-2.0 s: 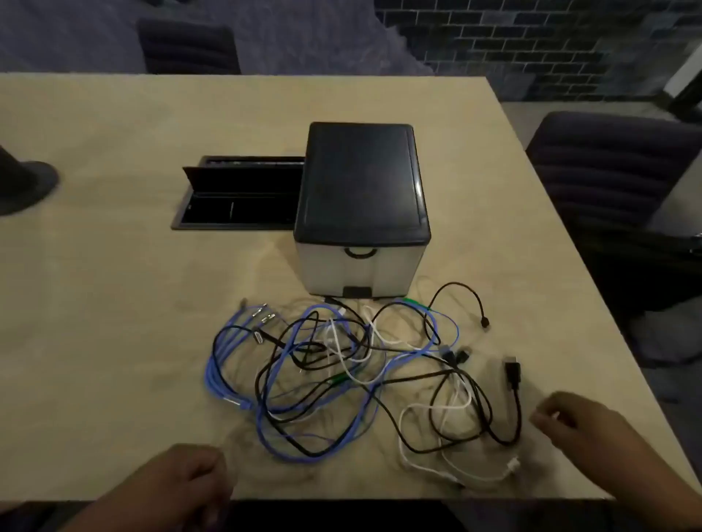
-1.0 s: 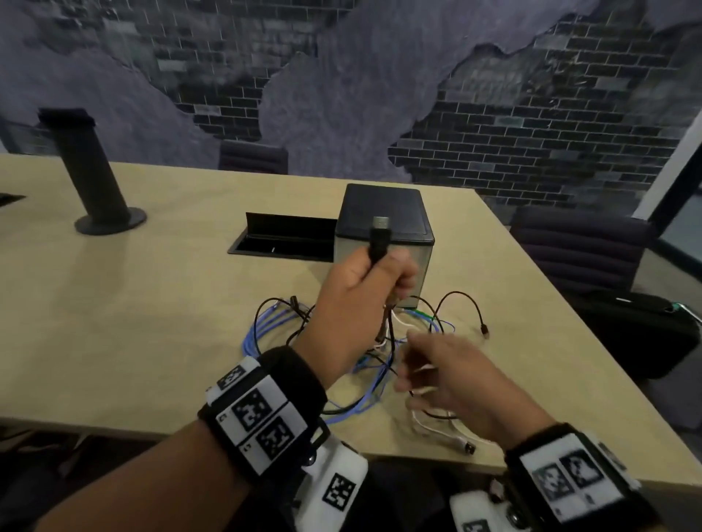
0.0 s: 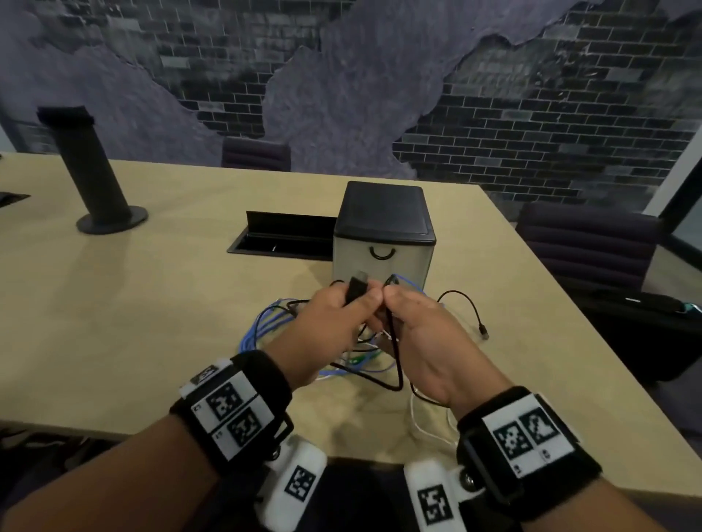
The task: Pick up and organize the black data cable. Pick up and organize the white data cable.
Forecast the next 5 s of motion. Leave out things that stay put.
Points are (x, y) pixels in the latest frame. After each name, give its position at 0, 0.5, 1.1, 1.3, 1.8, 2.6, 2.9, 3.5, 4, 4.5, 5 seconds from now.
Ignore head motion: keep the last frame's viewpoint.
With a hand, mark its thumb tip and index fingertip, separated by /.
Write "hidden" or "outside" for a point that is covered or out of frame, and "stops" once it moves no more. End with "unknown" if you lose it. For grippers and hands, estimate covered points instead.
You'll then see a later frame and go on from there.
thick black HDMI cable: (397, 373) (368, 354) (404, 385) (397, 398) (375, 369) (367, 414) (401, 400) (303, 322) (353, 323) (329, 417) (318, 380)
white data cable: (417, 419) (417, 419) (417, 419) (417, 419) (417, 419) (417, 419) (417, 419) (406, 412) (401, 387) (414, 323) (366, 315)
left hand: (376, 290)/(386, 301) (361, 417)/(353, 427) (395, 313)/(399, 330) (400, 328)/(403, 327) (352, 455)/(323, 461) (403, 341)/(395, 355) (391, 474)/(365, 482) (333, 335)/(347, 348) (391, 340)/(396, 359) (389, 319)/(380, 327) (367, 281)/(363, 281)
right hand: (387, 293)/(362, 287) (398, 276)/(382, 290) (387, 300)/(379, 305) (380, 301)/(373, 307) (395, 270)/(384, 276) (396, 290)/(385, 296) (408, 277)/(405, 279) (437, 449)/(439, 438) (426, 411)/(434, 421) (445, 337)/(442, 343) (369, 341)/(362, 362)

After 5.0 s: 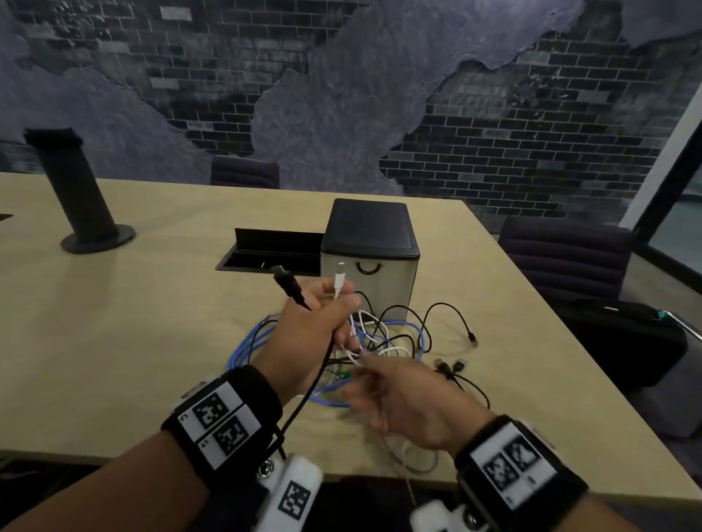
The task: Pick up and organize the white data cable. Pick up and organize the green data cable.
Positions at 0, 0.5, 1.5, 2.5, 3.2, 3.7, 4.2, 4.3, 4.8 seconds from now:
thick black HDMI cable: (307, 395) (295, 385) (367, 324) (358, 305) (299, 310) (366, 350) (270, 414) (275, 411) (283, 414)
white data cable: (353, 329) (374, 350) (388, 378) (375, 406) (382, 406) (384, 419) (315, 443) (333, 438) (349, 419)
thin cable with green plugs: (347, 375) (347, 375) (347, 375) (347, 375) (347, 375) (347, 375) (347, 375) (374, 410) (385, 351)
left hand: (353, 296)/(350, 296) (330, 396)/(291, 435) (410, 348)/(401, 358) (383, 326)/(389, 331) (343, 330)/(335, 343) (396, 384)/(374, 386) (324, 304)/(340, 352) (315, 294)/(342, 349) (333, 306)/(353, 336)
right hand: (357, 354)/(350, 375) (418, 287)/(404, 291) (373, 305)/(356, 299) (375, 305)/(355, 305) (395, 302)/(382, 305) (395, 300)/(387, 308) (378, 362)/(380, 375) (383, 406)/(386, 404) (394, 363)/(391, 369)

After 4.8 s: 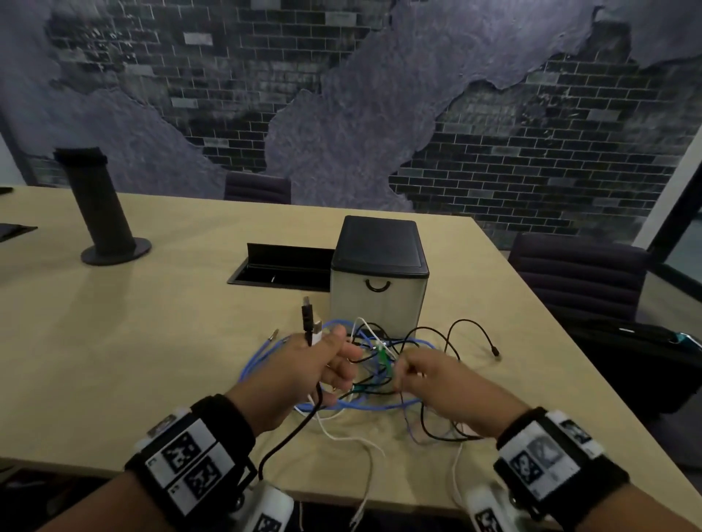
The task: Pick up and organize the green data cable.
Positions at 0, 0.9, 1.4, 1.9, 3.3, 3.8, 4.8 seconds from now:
thick black HDMI cable: (291, 433) (324, 413) (287, 454) (376, 309) (355, 464) (248, 479) (370, 463)
white data cable: (356, 441) (395, 446) (332, 511) (373, 439) (385, 489) (291, 497) (297, 526)
thin cable with green plugs: (393, 371) (379, 363) (393, 424) (387, 426) (395, 449) (373, 481) (403, 400)
left hand: (342, 325)/(362, 356) (356, 287)/(383, 313) (331, 361)/(333, 401) (398, 319)/(406, 328) (398, 378)/(386, 383) (322, 447)/(300, 428) (373, 507)/(356, 494)
right hand: (402, 383)/(399, 389) (409, 331)/(379, 363) (434, 292)/(417, 292) (399, 302)/(369, 302) (394, 311)/(375, 322) (423, 291)/(407, 285) (422, 287)/(409, 288)

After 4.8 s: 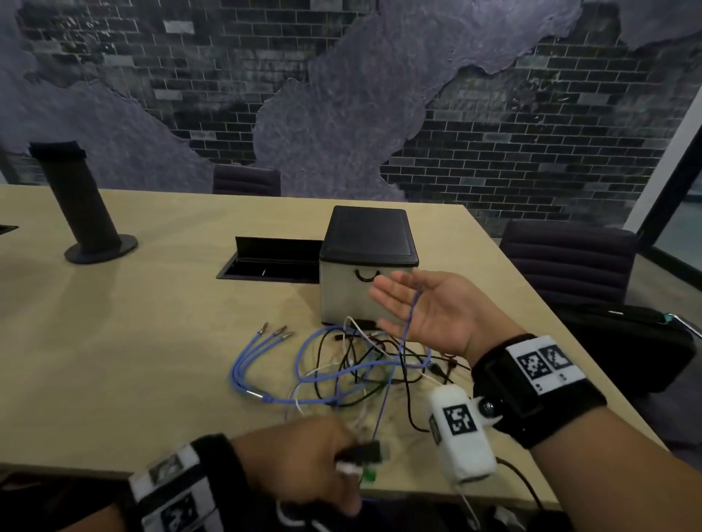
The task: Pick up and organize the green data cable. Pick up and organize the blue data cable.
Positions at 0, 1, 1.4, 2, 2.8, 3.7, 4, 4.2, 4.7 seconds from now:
thick black HDMI cable: (360, 453) (300, 473) (316, 413) (335, 409) (391, 403) (357, 409) (357, 406) (365, 389) (331, 431)
white data cable: (287, 518) (317, 497) (336, 432) (351, 428) (338, 283) (382, 441) (375, 426) (340, 357) (305, 414)
thin cable with green plugs: (388, 389) (376, 467) (306, 438) (343, 428) (358, 338) (351, 293) (357, 283) (370, 432) hidden
blue multi-head data cable: (313, 373) (313, 373) (313, 373) (366, 386) (367, 346) (360, 373) (360, 376) (345, 361) (361, 356)
left hand: (363, 496)/(346, 484) (364, 440)/(351, 436) (301, 280)/(272, 304) (329, 279)/(349, 288) (370, 275)/(401, 312) (364, 293)/(377, 317) (372, 277)/(365, 314) (362, 256)/(348, 286) (354, 311)/(331, 341)
right hand: (410, 274)/(396, 277) (421, 286)/(404, 281) (396, 346)/(397, 352) (434, 342)/(432, 347) (374, 363)/(385, 369) (380, 338)/(369, 325) (382, 313)/(375, 300) (369, 356)/(393, 359) (438, 284)/(405, 294)

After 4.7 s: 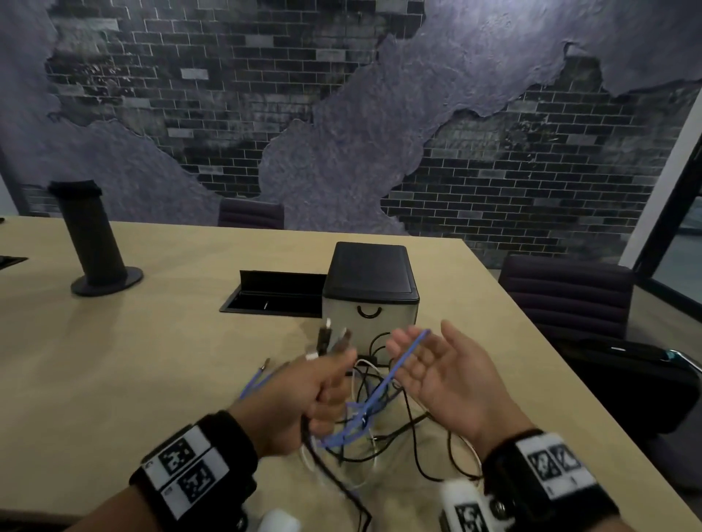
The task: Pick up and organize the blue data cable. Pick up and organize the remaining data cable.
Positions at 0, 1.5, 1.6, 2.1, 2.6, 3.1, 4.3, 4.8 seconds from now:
thick black HDMI cable: (335, 477) (266, 494) (299, 464) (351, 443) (262, 492) (344, 452) (323, 488) (302, 481)
white data cable: (308, 459) (320, 423) (311, 341) (331, 438) (313, 425) (331, 442) (343, 393) (294, 481)
thin cable with green plugs: hidden (339, 422) (327, 329) (339, 459) (334, 428) (340, 463) (309, 491) (296, 498)
blue multi-head data cable: (367, 406) (367, 432) (381, 442) (385, 427) (390, 438) (395, 431) (361, 442) (392, 497)
left hand: (358, 352)/(335, 382) (358, 449)/(335, 453) (355, 351)/(340, 369) (393, 323)/(396, 329) (348, 450)/(336, 454) (390, 342)/(389, 344) (385, 406)/(379, 407) (329, 367)/(328, 368)
right hand: (439, 324)/(407, 333) (397, 304)/(389, 308) (395, 304)/(385, 301) (382, 280)/(360, 292) (392, 285)/(379, 301) (378, 288)/(364, 305) (369, 336)/(367, 340) (372, 357)/(364, 354)

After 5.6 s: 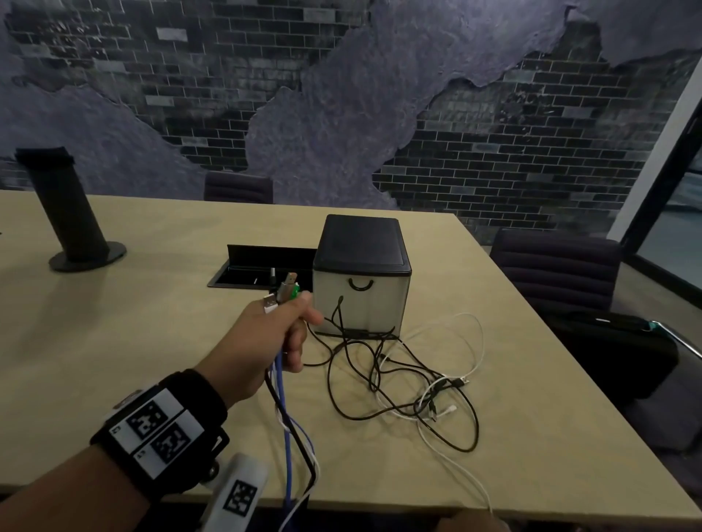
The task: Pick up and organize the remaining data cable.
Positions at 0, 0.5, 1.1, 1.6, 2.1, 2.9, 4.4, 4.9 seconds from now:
thick black HDMI cable: (328, 444) (354, 439) (368, 428) (310, 400) (346, 455) (341, 428) (310, 438) (351, 411)
white data cable: (331, 458) (365, 465) (351, 415) (305, 419) (353, 461) (346, 455) (322, 451) (353, 453)
thin cable with green plugs: (338, 359) (369, 294) (348, 282) (353, 303) (357, 320) (342, 289) (308, 472) (346, 254)
blue multi-head data cable: (361, 444) (346, 432) (358, 431) (272, 496) (326, 455) (308, 429) (291, 429) (322, 425)
thin white data cable: (409, 353) (393, 366) (407, 359) (394, 350) (366, 386) (380, 362) (349, 424) (373, 415)
thin black data cable: (378, 373) (378, 373) (378, 373) (378, 373) (378, 373) (378, 373) (378, 373) (393, 337)

